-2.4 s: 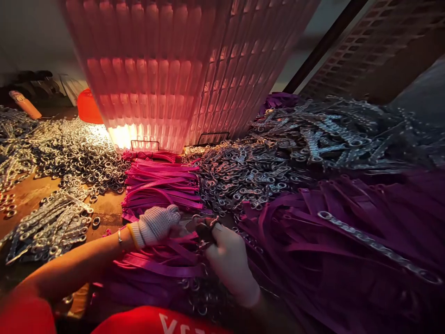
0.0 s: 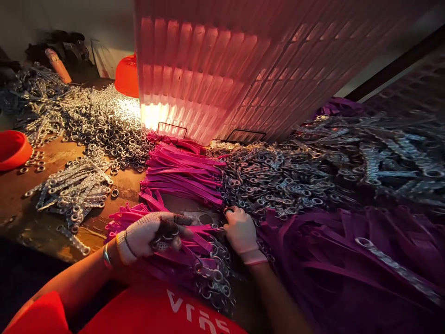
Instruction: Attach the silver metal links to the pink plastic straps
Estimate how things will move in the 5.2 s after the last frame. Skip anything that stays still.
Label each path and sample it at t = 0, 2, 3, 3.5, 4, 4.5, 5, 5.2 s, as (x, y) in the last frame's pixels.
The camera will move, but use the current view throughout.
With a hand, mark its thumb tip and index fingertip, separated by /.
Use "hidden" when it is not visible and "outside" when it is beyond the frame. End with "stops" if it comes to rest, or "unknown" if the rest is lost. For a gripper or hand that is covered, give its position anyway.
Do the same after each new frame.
pink plastic strap: hidden (148, 221) (179, 254) (185, 254) (187, 256) hidden hidden hidden
silver metal link: (221, 225) (178, 233) (192, 235) (197, 238) (194, 245) hidden hidden hidden
silver metal link: hidden hidden hidden hidden hidden (229, 185) (230, 202) (188, 225)
small bunch of metal rings: (163, 243) hidden hidden hidden hidden (162, 229) (171, 232) (176, 229)
left hand: (180, 224)/(190, 222) (180, 207)/(178, 210) (183, 228)/(178, 240) (192, 242)/(190, 249) (180, 251)/(185, 256) (175, 205)/(181, 215) (184, 219)/(193, 213) (192, 229)/(198, 219)
right hand: (231, 222)/(226, 218) (172, 243)/(164, 230) (202, 245)/(191, 240) (213, 253)/(200, 242) (204, 259)/(201, 255) (228, 187)/(226, 185) (225, 197)/(217, 189) (192, 231)/(184, 213)

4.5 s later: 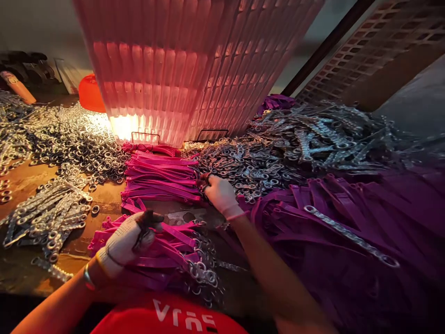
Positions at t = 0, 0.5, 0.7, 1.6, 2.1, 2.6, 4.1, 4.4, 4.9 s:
pink plastic strap: hidden hidden hidden hidden hidden hidden (178, 245) (172, 230) hidden
silver metal link: (203, 183) (203, 199) (167, 229) (173, 235) (199, 215) (194, 222) (185, 228) (203, 236) hidden
small bunch of metal rings: (145, 238) (153, 239) (157, 235) hidden hidden hidden hidden hidden (167, 230)
left hand: (154, 212)/(161, 220) (163, 223)/(172, 216) (170, 232)/(176, 221) (165, 238)/(167, 237) (189, 180)/(192, 180) unknown
right hand: (202, 185)/(201, 183) (198, 195)/(192, 189) (172, 233)/(162, 218) (183, 242)/(179, 242) (198, 212)/(191, 214) (191, 222)/(183, 218) (196, 243)/(190, 237) (207, 242)/(207, 243) (201, 175)/(199, 174)

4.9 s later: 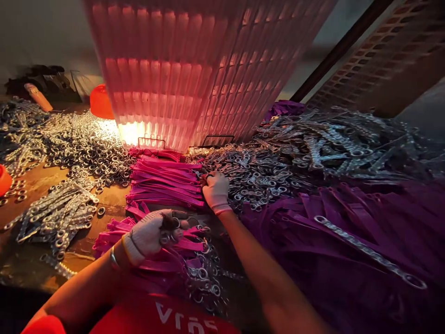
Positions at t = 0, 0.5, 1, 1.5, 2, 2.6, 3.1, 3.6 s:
pink plastic strap: hidden hidden hidden hidden (159, 170) (179, 190) (154, 227) (179, 252)
silver metal link: (206, 179) (179, 229) (179, 245) (199, 223) (194, 233) (183, 230) (177, 241) (186, 248)
left hand: (179, 219)/(185, 217) (186, 238)/(183, 219) (175, 241)/(174, 244) (182, 197)/(186, 200) (155, 165)/(152, 163) (159, 188)/(162, 187) (157, 223)/(162, 218) (182, 248)/(176, 260)
right hand: (205, 181)/(203, 180) (188, 232)/(181, 218) (187, 248)/(175, 231) (195, 222)/(191, 228) (191, 235)/(186, 234) (181, 227)/(173, 223) (170, 248)/(161, 235) (194, 258)/(184, 253)

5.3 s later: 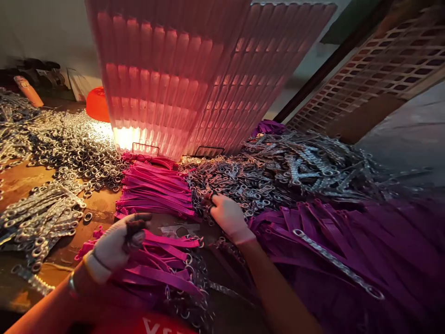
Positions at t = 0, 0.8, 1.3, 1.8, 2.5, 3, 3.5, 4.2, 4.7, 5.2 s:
silver metal link: hidden hidden hidden hidden (205, 241) (204, 232) (154, 234) (153, 236) (151, 198) (149, 205)
small bunch of metal rings: (132, 241) (145, 238) (153, 241) (151, 246) (159, 240) (143, 238) (143, 237) (131, 246) hidden hidden
left hand: (144, 225)/(149, 219) (147, 227)/(152, 217) (153, 228)/(157, 218) (155, 230)/(157, 223) (158, 232)/(157, 222) (145, 233)/(145, 219) (145, 235)/(147, 230) (138, 225)/(139, 219) (132, 187)/(129, 186) (127, 185)/(123, 188)
right hand: (208, 206)/(206, 205) (228, 203)/(225, 201) (220, 218)/(211, 211) (213, 224)/(209, 220) (209, 229)/(211, 231) (205, 231)/(197, 223) (156, 235)/(154, 225) (147, 233)/(152, 243) (151, 201)/(150, 197) (149, 206)/(145, 204)

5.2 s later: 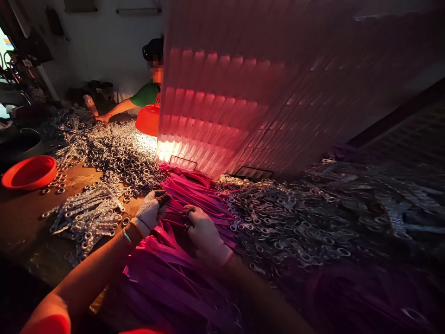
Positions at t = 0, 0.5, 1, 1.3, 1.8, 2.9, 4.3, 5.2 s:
pink plastic strap: (175, 206) (174, 268) (187, 305) (186, 292) (200, 321) hidden hidden hidden
silver metal link: (188, 219) (185, 254) (196, 283) (194, 285) (216, 332) hidden hidden hidden
silver metal link: hidden hidden hidden hidden hidden (261, 269) (200, 261) (250, 244)
left hand: (169, 195)/(165, 198) (174, 251)/(176, 259) (198, 296)/(193, 296) (193, 298)/(193, 309) outside (137, 248)/(165, 259) (189, 263)/(192, 250) (225, 227)/(225, 228)
right hand: (188, 220)/(183, 217) (200, 265)/(185, 260) (214, 293)/(197, 286) (213, 305)/(202, 297) outside (265, 265)/(257, 255) (204, 274)/(198, 274) (246, 246)/(233, 229)

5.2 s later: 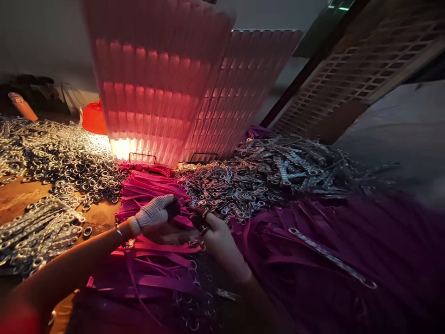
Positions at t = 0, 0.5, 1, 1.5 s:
pink plastic strap: (179, 221) (168, 262) (169, 277) (172, 275)
silver metal link: (199, 221) (176, 248) (177, 258) (180, 253)
left hand: (180, 213)/(180, 213) (177, 249)/(164, 262) (172, 265)/(171, 274) (174, 261)/(174, 266)
right hand: (196, 223)/(186, 212) (186, 253)/(179, 257) (188, 268)/(182, 271) (195, 274)/(181, 261)

